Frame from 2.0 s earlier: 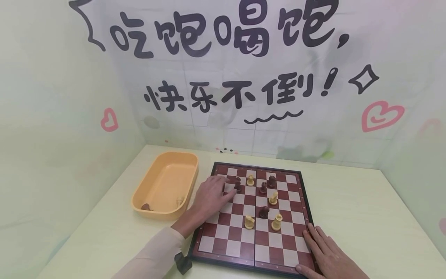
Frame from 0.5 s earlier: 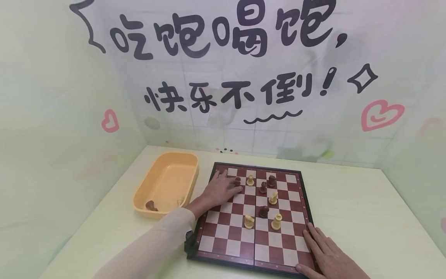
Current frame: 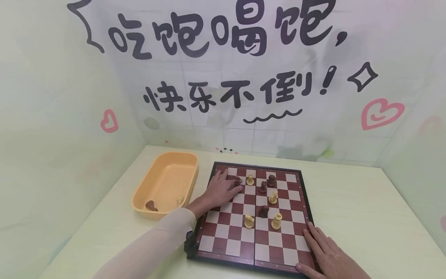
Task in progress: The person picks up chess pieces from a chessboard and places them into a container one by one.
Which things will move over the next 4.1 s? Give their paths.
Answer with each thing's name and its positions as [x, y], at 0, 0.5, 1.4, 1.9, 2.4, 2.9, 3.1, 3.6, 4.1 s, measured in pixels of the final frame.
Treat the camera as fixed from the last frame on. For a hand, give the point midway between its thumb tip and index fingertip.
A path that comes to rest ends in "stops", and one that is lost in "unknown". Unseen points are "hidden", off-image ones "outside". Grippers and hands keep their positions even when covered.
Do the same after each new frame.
dark brown chess piece: [238, 181] [238, 181] [233, 174] [230, 173] [225, 173] [218, 172] [215, 171] [210, 166] [200, 162]
left hand: [233, 185] [233, 184] [228, 183] [226, 182] [222, 181] [214, 179] [211, 179] [208, 174] [199, 168]

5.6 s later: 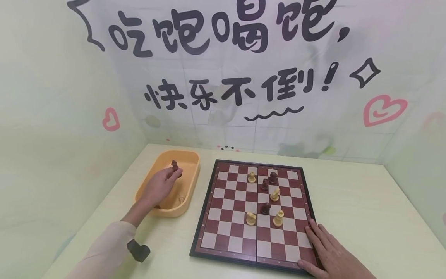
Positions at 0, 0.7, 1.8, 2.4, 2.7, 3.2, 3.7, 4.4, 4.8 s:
dark brown chess piece: [175, 166] [173, 170] [185, 175] stops
left hand: [174, 172] [171, 171] [173, 168] [178, 166] [183, 168] [187, 169] [190, 171] [197, 177] [200, 180]

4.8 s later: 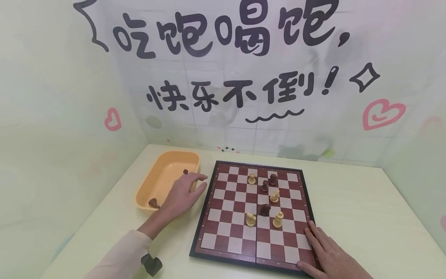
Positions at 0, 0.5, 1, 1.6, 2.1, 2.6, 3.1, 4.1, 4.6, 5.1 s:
left hand: [200, 180] [202, 181] [206, 184] [209, 187] [213, 190] [220, 196] [226, 200] [237, 210] [243, 218] [246, 220]

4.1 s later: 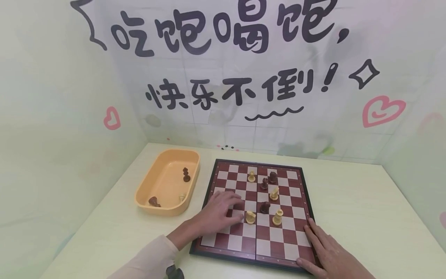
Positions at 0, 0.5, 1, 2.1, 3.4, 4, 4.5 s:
cream chess knight: [250, 217] [250, 217] [251, 215] [250, 215] [245, 205] [241, 201] [232, 191]
left hand: [237, 208] [243, 216] [246, 218] [247, 218] [243, 208] [238, 207] [229, 198]

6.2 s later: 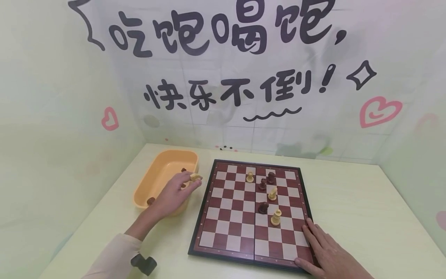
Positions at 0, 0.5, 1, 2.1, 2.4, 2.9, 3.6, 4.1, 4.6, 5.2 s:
cream chess knight: [196, 177] [188, 177] [176, 175] [170, 190] stops
left hand: [195, 181] [185, 183] [175, 178] [171, 177] [174, 179] [182, 180] [196, 178] [210, 182] [220, 184] [226, 184]

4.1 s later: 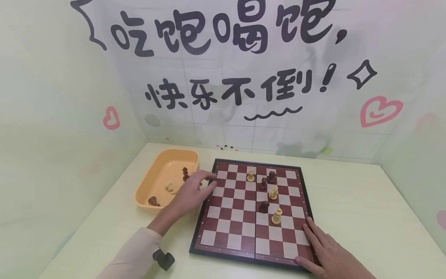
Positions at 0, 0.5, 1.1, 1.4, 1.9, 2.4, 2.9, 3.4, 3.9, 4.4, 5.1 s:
left hand: [211, 180] [221, 182] [227, 183] [229, 182] [230, 180] [235, 178] [238, 176] [239, 176] [245, 177] stops

